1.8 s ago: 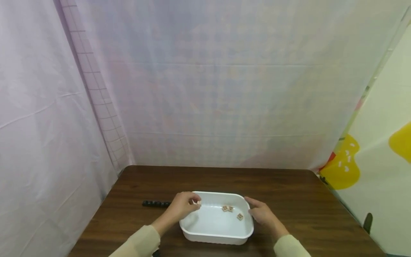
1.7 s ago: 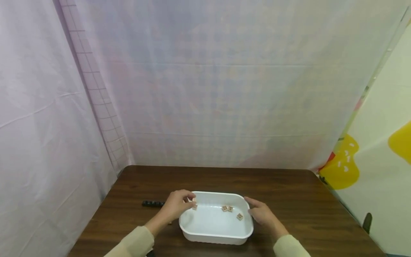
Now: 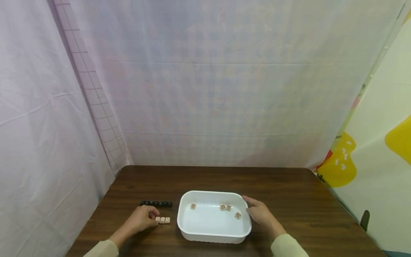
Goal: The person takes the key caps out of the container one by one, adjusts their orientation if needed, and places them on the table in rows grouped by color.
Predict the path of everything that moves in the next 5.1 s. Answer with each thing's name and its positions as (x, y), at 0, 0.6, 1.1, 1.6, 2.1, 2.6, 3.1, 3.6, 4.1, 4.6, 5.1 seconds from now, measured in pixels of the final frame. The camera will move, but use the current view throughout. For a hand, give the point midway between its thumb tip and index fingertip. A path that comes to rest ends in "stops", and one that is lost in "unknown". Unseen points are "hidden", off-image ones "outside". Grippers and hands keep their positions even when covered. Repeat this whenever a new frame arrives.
beige key cap: (193, 206) (193, 206) (193, 206) (193, 206) (193, 206) (193, 206) (193, 205) (193, 204) (196, 199) (199, 197) (195, 195)
left hand: (165, 218) (170, 207) (189, 199) (198, 199) (202, 200) (201, 202) (200, 205) (199, 206) (205, 199) (211, 195) (204, 194)

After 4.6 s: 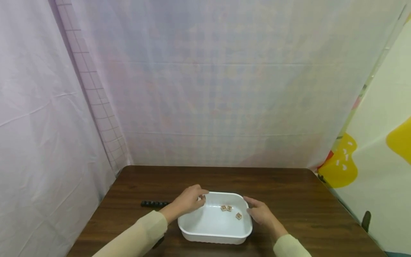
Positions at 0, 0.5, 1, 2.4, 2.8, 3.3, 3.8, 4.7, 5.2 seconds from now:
beige key cap: (200, 198) (196, 195) (181, 197) (154, 220) stops
left hand: (212, 195) (205, 194) (189, 196) (161, 219) (162, 216) (191, 195) (225, 198) (227, 209) (227, 211)

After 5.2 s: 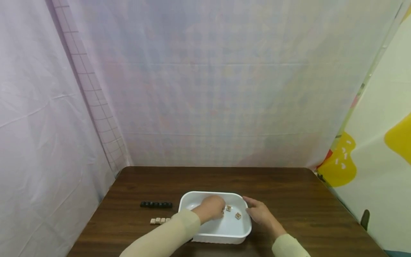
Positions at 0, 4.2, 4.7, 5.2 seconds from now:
beige key cap: (223, 211) (148, 221) stops
left hand: (225, 211) (154, 219) (157, 214) (154, 216)

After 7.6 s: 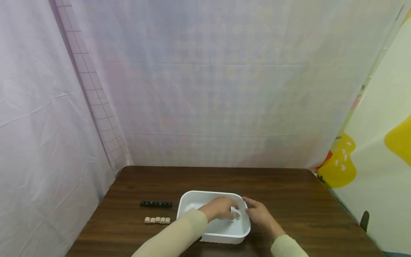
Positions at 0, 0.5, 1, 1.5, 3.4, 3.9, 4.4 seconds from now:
beige key cap: (237, 216) (238, 221) (234, 220) (232, 218) (213, 204) (197, 195) (173, 194)
left hand: (240, 211) (241, 218) (240, 222) (237, 222) (220, 203) (204, 195) (181, 193)

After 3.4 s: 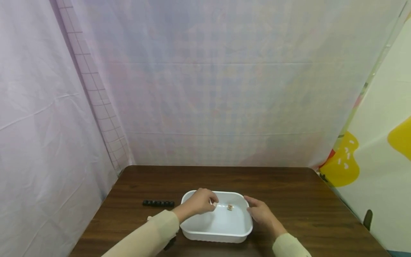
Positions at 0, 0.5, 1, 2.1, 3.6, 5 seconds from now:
beige key cap: (215, 203) (199, 195) (175, 194) (144, 218) stops
left hand: (221, 202) (206, 194) (183, 192) (152, 217) (187, 196) (235, 210)

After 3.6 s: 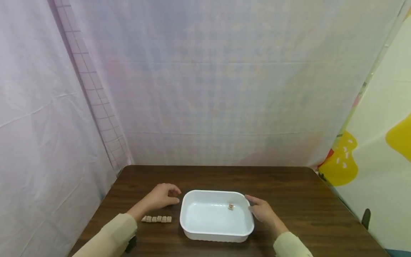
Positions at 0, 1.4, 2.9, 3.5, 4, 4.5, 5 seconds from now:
beige key cap: (231, 207) (229, 207) (209, 192) (190, 189) (161, 195) (138, 206) (138, 215)
left hand: (186, 195) (234, 209) (217, 192) (198, 187) (170, 191) (147, 204) (146, 214)

